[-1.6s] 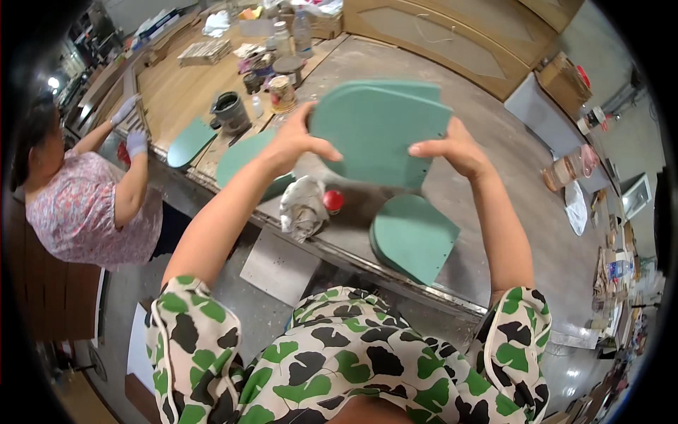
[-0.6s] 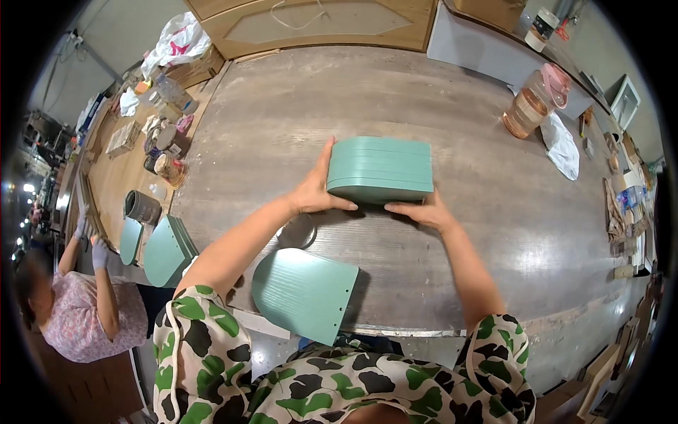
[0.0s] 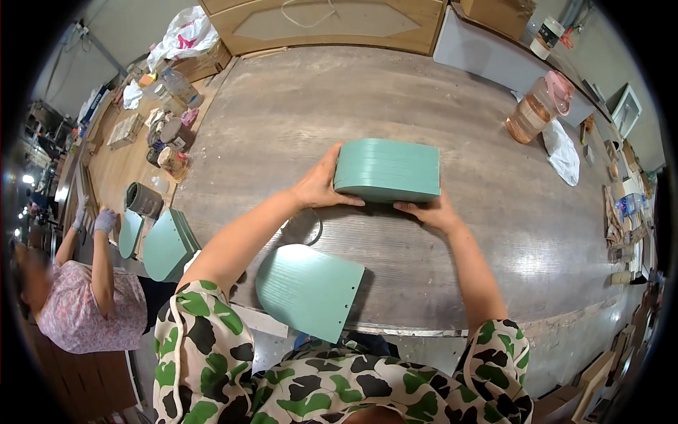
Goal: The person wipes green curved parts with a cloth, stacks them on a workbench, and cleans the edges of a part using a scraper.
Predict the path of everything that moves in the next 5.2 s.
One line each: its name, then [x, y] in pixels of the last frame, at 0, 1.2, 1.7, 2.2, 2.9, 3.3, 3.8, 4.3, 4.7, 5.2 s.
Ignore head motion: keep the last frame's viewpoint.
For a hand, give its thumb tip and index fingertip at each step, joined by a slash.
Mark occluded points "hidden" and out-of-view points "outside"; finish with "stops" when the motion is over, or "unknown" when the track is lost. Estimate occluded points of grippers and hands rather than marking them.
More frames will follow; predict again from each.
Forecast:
stack of green curved panels: [387, 172] [361, 237] [324, 282] [327, 280] [334, 280] [328, 291] stops
stack of green curved panels: [168, 245] [168, 245] [168, 245] [168, 245] [168, 245] [168, 245] [168, 245] [175, 244] [158, 243] [226, 178]
left hand: [362, 204]/[353, 141] [317, 214]/[316, 230] [279, 269]/[289, 262] [281, 262]/[279, 265] [267, 278]/[282, 252] [230, 289]/[226, 265] [153, 252]/[172, 257] [156, 254]/[171, 258] [143, 254]/[156, 248] [221, 213]/[208, 178]
right hand: [396, 207]/[416, 165] [382, 271]/[397, 242] [334, 309]/[373, 282] [346, 297]/[378, 282] [403, 307]/[382, 280] [454, 298]/[424, 269] [182, 205]/[210, 203] [191, 203]/[211, 206] [172, 203]/[192, 211] [261, 178]/[258, 142]

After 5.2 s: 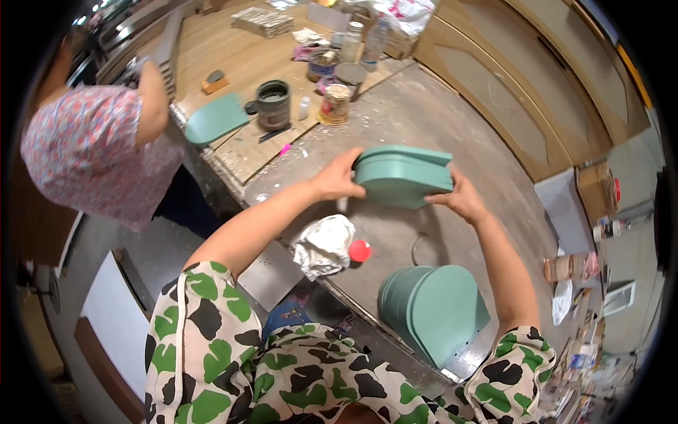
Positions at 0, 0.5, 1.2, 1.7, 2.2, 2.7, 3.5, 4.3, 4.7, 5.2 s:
stack of green curved panels: [403, 176] [398, 179] [422, 182] [490, 300] [457, 317] [457, 316] [470, 316] [478, 312] stops
left hand: [362, 194]/[367, 154] [368, 200]/[364, 153] [398, 187]/[382, 152] [505, 260]/[452, 271] [473, 284]/[416, 289] [463, 240]/[447, 247] [416, 332]/[423, 271] [404, 321]/[405, 269] [222, 145]/[202, 138] [196, 133]/[199, 140]
right hand: [426, 199]/[431, 167] [405, 206]/[405, 187] [433, 206]/[432, 189] [513, 317]/[483, 339] [478, 336]/[456, 354] [496, 355]/[474, 347] [507, 243]/[484, 259] [523, 262]/[505, 263] [558, 301]/[547, 285] [537, 333]/[516, 325]

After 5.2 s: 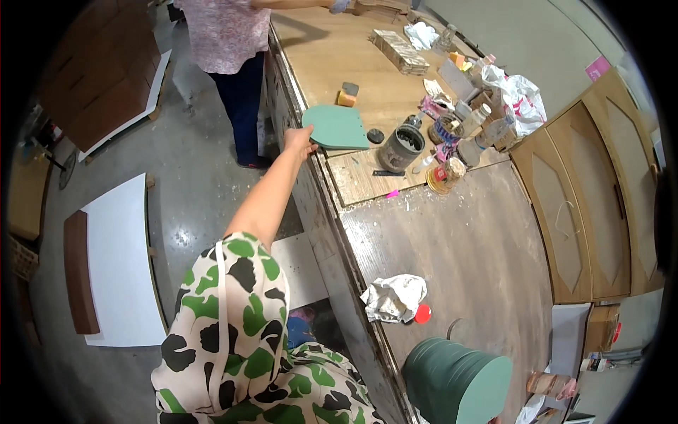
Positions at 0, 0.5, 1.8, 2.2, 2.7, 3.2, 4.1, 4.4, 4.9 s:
stack of green curved panels: [479, 390] [479, 390] [479, 390] [479, 390] [479, 390] [450, 396] [461, 407] stops
green curved panel: [336, 127] [452, 221] [469, 377] [472, 384] stops
left hand: [311, 126]/[309, 133] [392, 187]/[399, 187] [482, 341]/[476, 327] [477, 331]/[473, 319] [471, 337]/[481, 316] outside/[452, 409] [474, 369]/[478, 321] [395, 389]/[402, 383] [407, 413]/[407, 411]
right hand: outside/[493, 415] [537, 402]/[545, 387] [490, 406]/[502, 391] [469, 411]/[499, 390] [490, 410]/[502, 391] [494, 404]/[499, 385] [478, 393]/[476, 375] [478, 395]/[477, 377] [486, 394]/[482, 375]

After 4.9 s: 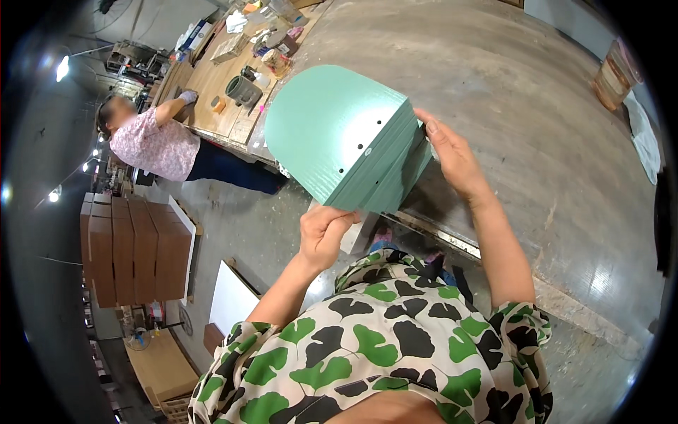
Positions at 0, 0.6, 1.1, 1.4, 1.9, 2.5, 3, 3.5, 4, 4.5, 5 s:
left hand: [342, 220]/[353, 219] [368, 217]/[363, 219] [329, 211]/[335, 214] [327, 199]/[356, 196] [348, 186]/[368, 180] [378, 224]/[383, 219] [373, 222]/[378, 216] [370, 220]/[375, 215] [353, 192]/[361, 179] [356, 194]/[363, 179] [352, 201]/[361, 190]
right hand: [432, 124]/[412, 113] [426, 127]/[411, 113] [467, 110]/[436, 106] [450, 127]/[422, 130] [434, 140]/[416, 136] [441, 138]/[427, 137] [433, 139]/[414, 136] [449, 123]/[422, 130] [436, 139]/[416, 139] [432, 147]/[414, 141] [442, 131]/[421, 138]

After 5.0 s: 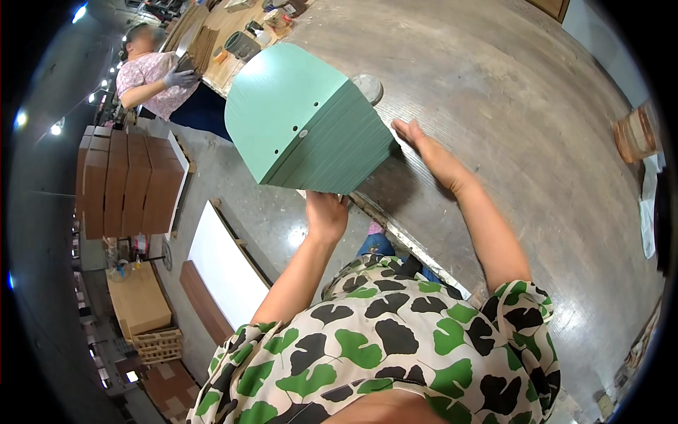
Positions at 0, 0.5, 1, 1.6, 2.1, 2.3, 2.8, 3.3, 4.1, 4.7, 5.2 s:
left hand: [310, 174]/[325, 163] [332, 197]/[347, 188] [374, 211]/[359, 185] [379, 206]/[360, 180] [305, 166]/[310, 160] [261, 137]/[262, 130] [250, 78]/[250, 77] [262, 66]/[258, 65] [265, 68]/[261, 69] [267, 75]/[266, 75] [263, 74]/[263, 71]
right hand: [413, 123]/[397, 125] [409, 132]/[402, 127] [407, 139]/[402, 131] [422, 130]/[408, 127] [457, 137]/[448, 130] [455, 167]/[459, 158] [426, 158]/[434, 155] [417, 149]/[424, 147] [411, 141]/[416, 141] [406, 131]/[411, 132] [403, 127]/[406, 127]

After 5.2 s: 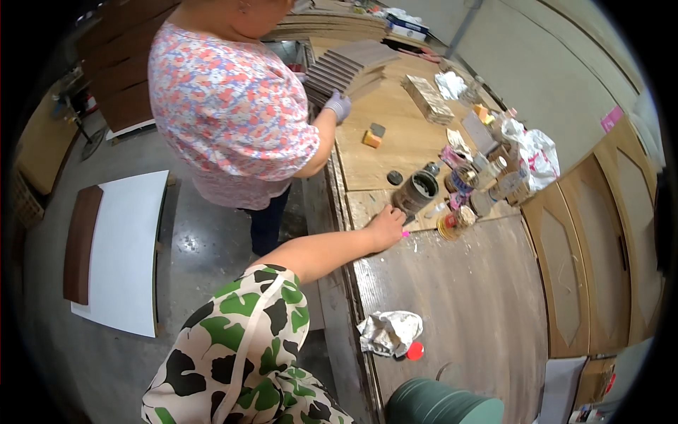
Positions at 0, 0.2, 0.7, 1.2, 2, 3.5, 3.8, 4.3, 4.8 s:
thin dark scraper blade: [409, 219] [408, 218] [412, 238] [417, 273] outside outside outside outside outside
left hand: [390, 236]/[390, 228] [390, 239]/[390, 232] [399, 246]/[395, 241] [388, 280]/[390, 282] outside [514, 392]/[513, 372] [474, 333]/[462, 331] [431, 368]/[441, 359] [426, 366]/[431, 345]
right hand: [432, 390]/[430, 386] [433, 388]/[430, 384] [434, 394]/[431, 389] outside outside outside outside [458, 416]/[460, 408] [456, 412]/[457, 403]

